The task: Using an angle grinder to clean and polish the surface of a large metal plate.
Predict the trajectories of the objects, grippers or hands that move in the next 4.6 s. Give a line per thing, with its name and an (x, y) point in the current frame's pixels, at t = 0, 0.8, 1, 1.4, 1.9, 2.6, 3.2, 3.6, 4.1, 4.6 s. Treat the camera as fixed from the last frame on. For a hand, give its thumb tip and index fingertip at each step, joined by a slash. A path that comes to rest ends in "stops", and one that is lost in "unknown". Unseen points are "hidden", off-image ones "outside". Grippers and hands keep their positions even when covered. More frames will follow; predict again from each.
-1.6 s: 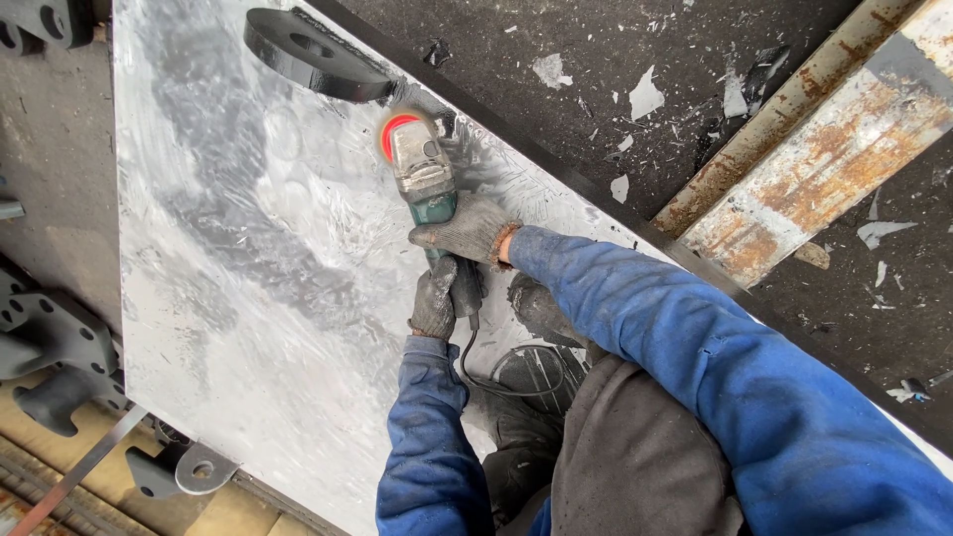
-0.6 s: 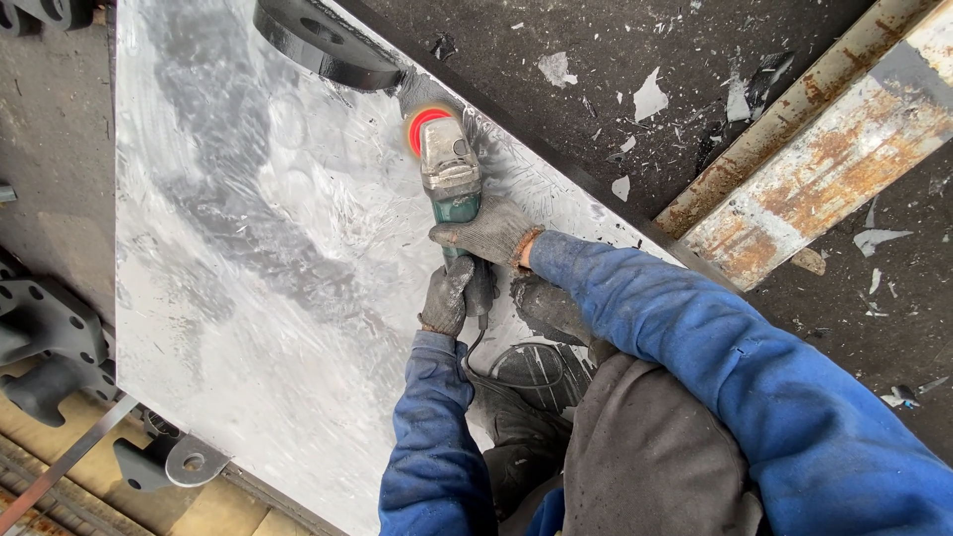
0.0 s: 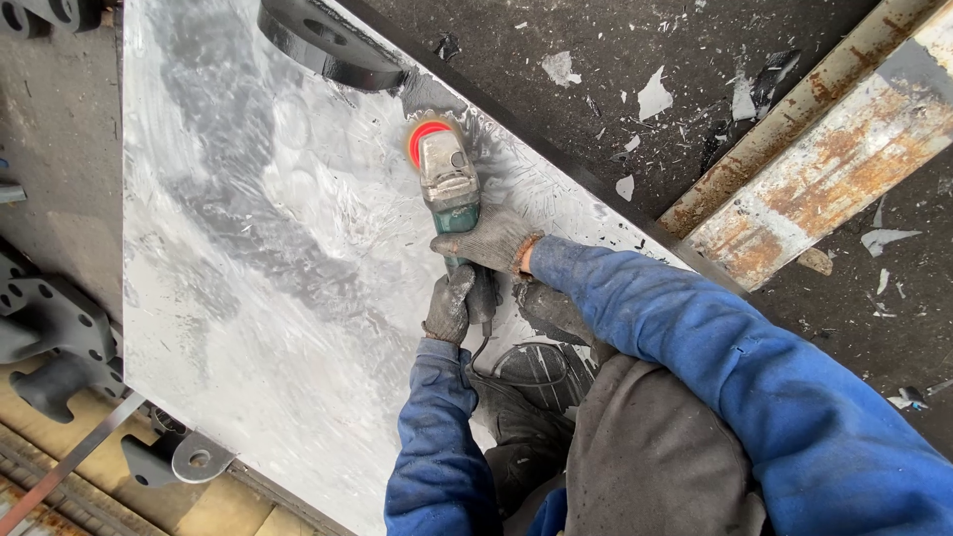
green angle grinder with red wire cup brush: (454, 211) (448, 197) (461, 198) (456, 190) (454, 186) (531, 184) (483, 193) (484, 183) (485, 186) (458, 195)
left hand: (470, 268)/(475, 272) (468, 256)/(474, 259) (474, 260)/(477, 264) (472, 254)/(476, 257) (471, 249)/(474, 253) (537, 261)/(525, 256) (516, 276)/(507, 259) (504, 258)/(492, 246) (513, 262)/(497, 247) (498, 258)/(488, 253)
right hand: (432, 249)/(456, 220) (426, 235)/(448, 209) (422, 232)/(453, 201) (429, 228)/(453, 201) (425, 220)/(446, 194) (488, 211)/(515, 183) (451, 231)/(477, 182) (460, 220)/(480, 185) (454, 222)/(477, 183) (441, 229)/(464, 193)

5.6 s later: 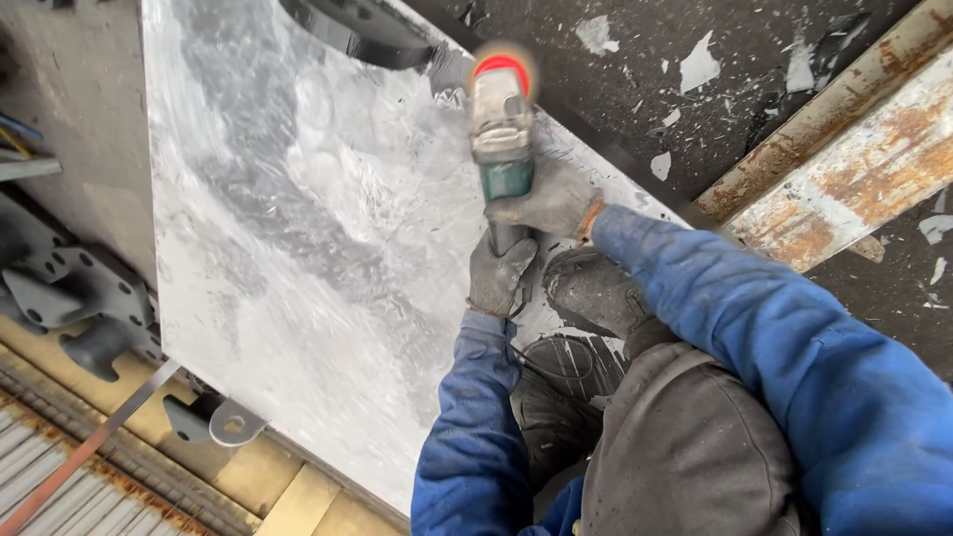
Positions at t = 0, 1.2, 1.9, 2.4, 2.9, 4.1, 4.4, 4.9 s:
green angle grinder with red wire cup brush: (505, 171) (479, 182) (487, 178) (484, 182) (498, 186) (478, 167) (482, 167) (492, 160)
left hand: (537, 245)/(522, 232) (523, 245)/(509, 238) (530, 248)/(516, 245) (520, 249)/(509, 251) (528, 257)/(517, 253) (507, 243)/(504, 233) stops
right hand: (483, 213)/(501, 170) (464, 221)/(480, 179) (461, 214)/(484, 180) (480, 224)/(486, 192) (478, 232)/(490, 198) (472, 198)/(474, 180) (475, 200)/(480, 183) (481, 199)/(481, 173)

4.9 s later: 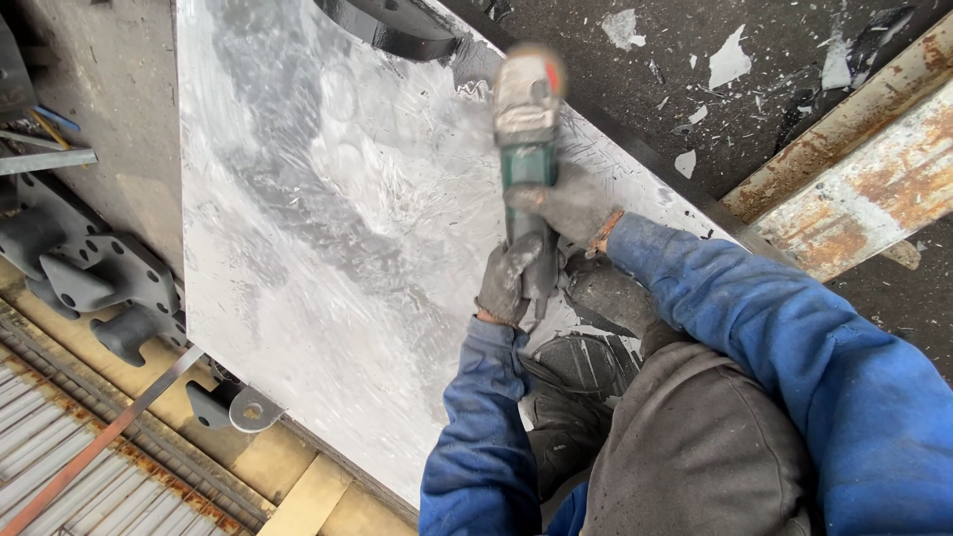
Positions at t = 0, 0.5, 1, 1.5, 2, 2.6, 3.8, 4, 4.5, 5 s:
green angle grinder with red wire cup brush: (527, 164) (503, 176) (503, 167) (506, 167) (508, 168) (507, 169) (499, 162) stops
right hand: (514, 206)/(514, 175) (474, 185)/(501, 194) (496, 203)/(505, 186) (499, 204)/(508, 184) (504, 204)/(507, 182) (502, 206)/(506, 182) (491, 196)/(497, 175) (491, 197)/(497, 178) (472, 175)/(500, 172) (493, 200)/(499, 171)

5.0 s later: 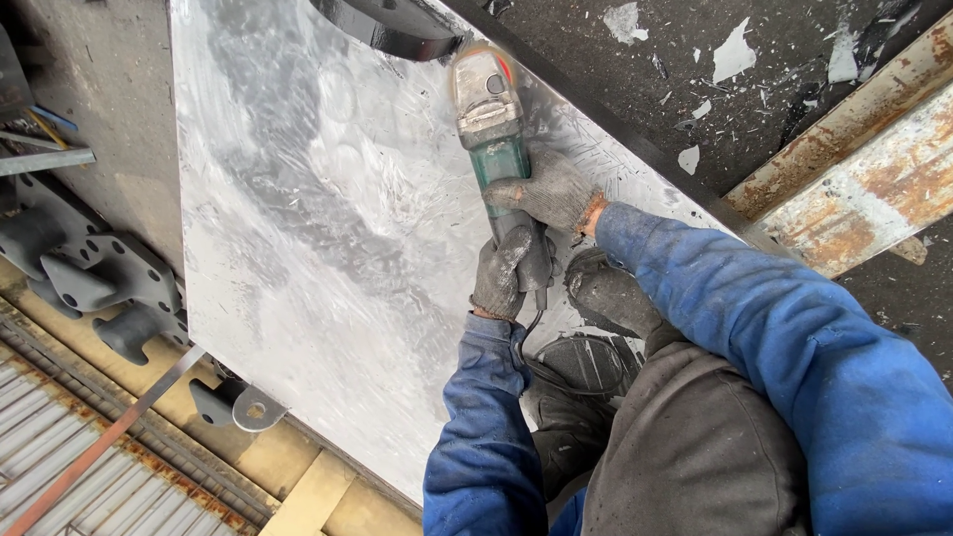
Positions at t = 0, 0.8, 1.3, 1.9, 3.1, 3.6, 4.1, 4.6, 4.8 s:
green angle grinder with red wire cup brush: (500, 161) (490, 163) (490, 161) (492, 160) (542, 147) (491, 188) (507, 174) (518, 188) (515, 217)
left hand: (529, 233)/(527, 226) (527, 229)/(527, 219) (526, 230)/(525, 218) (528, 230)/(528, 221) (565, 231)/(559, 219) (525, 252)/(532, 244) (537, 247)/(535, 238) (548, 258)/(546, 249) (548, 283)/(546, 275)
right hand: (494, 199)/(499, 170) (467, 196)/(494, 181) (470, 192)/(495, 181) (483, 192)/(495, 167) (512, 186)/(526, 159) (471, 220)/(494, 200) (489, 207)/(513, 189) (515, 228)/(516, 196) (511, 257)/(516, 225)

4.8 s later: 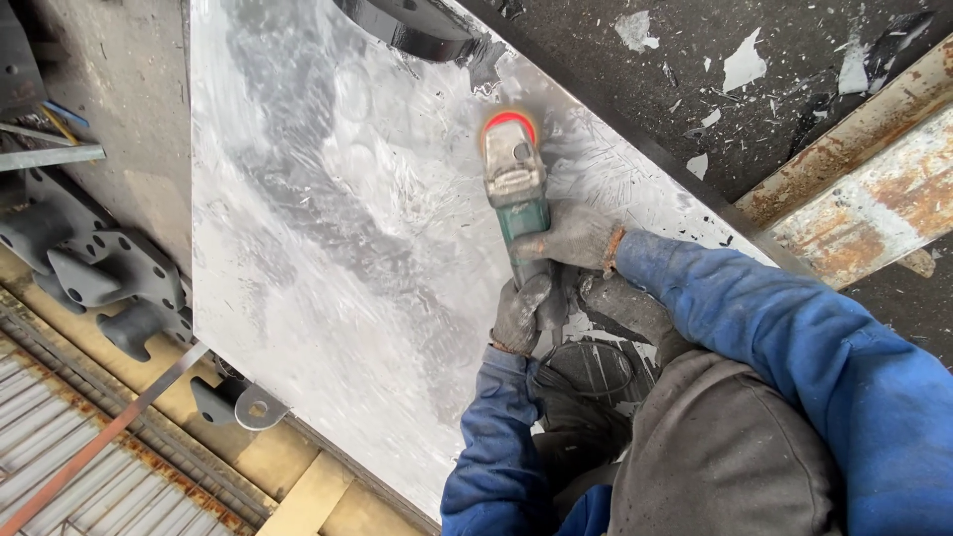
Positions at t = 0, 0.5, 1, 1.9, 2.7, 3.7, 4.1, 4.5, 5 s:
green angle grinder with red wire cup brush: (521, 214) (529, 218) (537, 238) (500, 192) (500, 159) (505, 151) (502, 147) (502, 146) (510, 142)
left hand: (552, 281)/(550, 273) (551, 287)/(548, 276) (563, 306)/(561, 297) (537, 251)/(535, 247) (541, 222)/(535, 222) (546, 215)/(541, 213) (543, 212)/(543, 210) (543, 211)/(546, 207) (547, 207)/(550, 202)
right hand: (517, 252)/(522, 222) (526, 258)/(529, 230) (516, 275)/(544, 254) (501, 231)/(509, 211) (502, 195)/(510, 188) (492, 181)/(529, 185) (493, 179)/(524, 181) (487, 177)/(520, 179) (498, 169)/(529, 168)

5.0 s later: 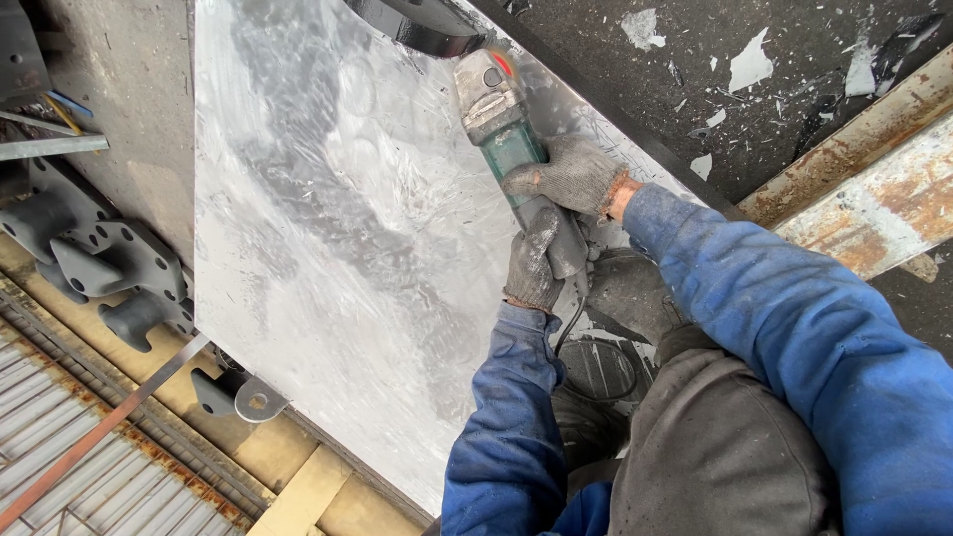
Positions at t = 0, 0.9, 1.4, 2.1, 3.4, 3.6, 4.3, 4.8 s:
green angle grinder with red wire cup brush: (514, 150) (480, 152) (494, 152) (510, 149) (500, 172) (497, 172) (505, 178) (504, 180)
left hand: (550, 217)/(553, 211) (521, 207)/(535, 197) (530, 218)/(542, 205) (547, 218)/(558, 212) (539, 235)/(545, 227) (534, 231)/(539, 224) (541, 245)/(527, 247) (514, 252)/(476, 244)
right hand: (501, 178)/(532, 177) (464, 178)/(495, 177) (479, 161)/(518, 182) (498, 152)/(529, 176) (483, 207)/(517, 196) (498, 205)/(509, 194) (499, 181)/(530, 158) (500, 159)/(517, 117)

